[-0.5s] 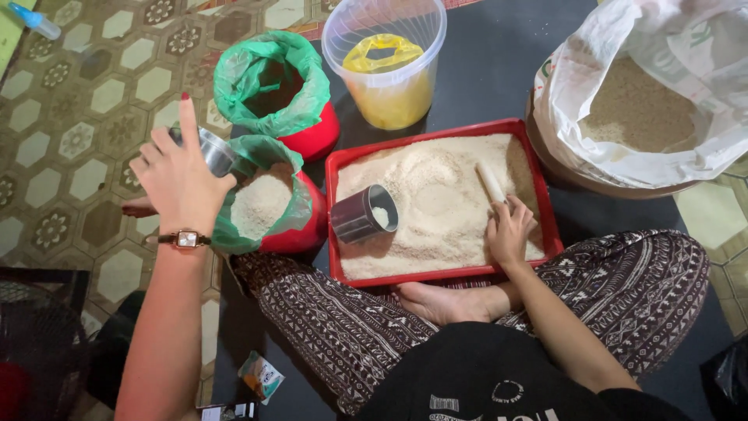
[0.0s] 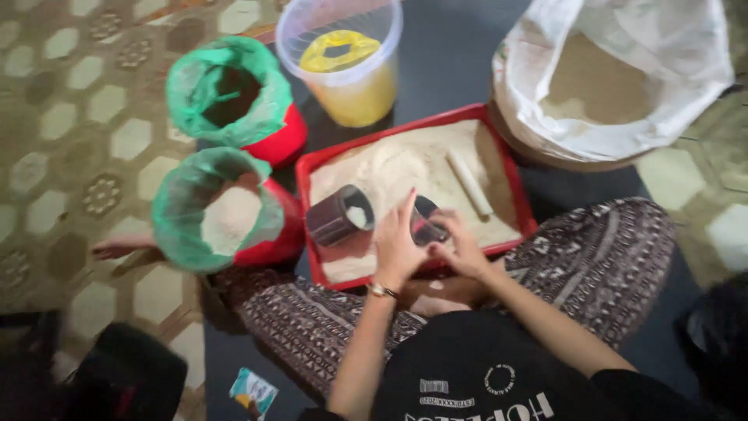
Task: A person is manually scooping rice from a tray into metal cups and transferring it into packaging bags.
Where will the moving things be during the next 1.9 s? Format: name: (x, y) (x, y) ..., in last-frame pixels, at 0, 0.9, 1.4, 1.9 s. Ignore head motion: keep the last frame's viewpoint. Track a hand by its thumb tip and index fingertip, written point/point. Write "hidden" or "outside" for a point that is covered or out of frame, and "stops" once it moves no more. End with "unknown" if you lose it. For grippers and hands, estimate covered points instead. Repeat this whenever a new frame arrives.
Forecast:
small metal cup: (427, 222) (434, 175) (428, 183) (404, 178)
large metal cup: (340, 215) (330, 205) (365, 190) (345, 200)
left hand: (428, 247)/(410, 188) (366, 213)/(314, 198) (381, 195)/(330, 190) (332, 208)/(319, 219)
right hand: (430, 241)/(431, 218) (438, 181)/(438, 185) (439, 186)/(434, 191) (401, 200)/(406, 197)

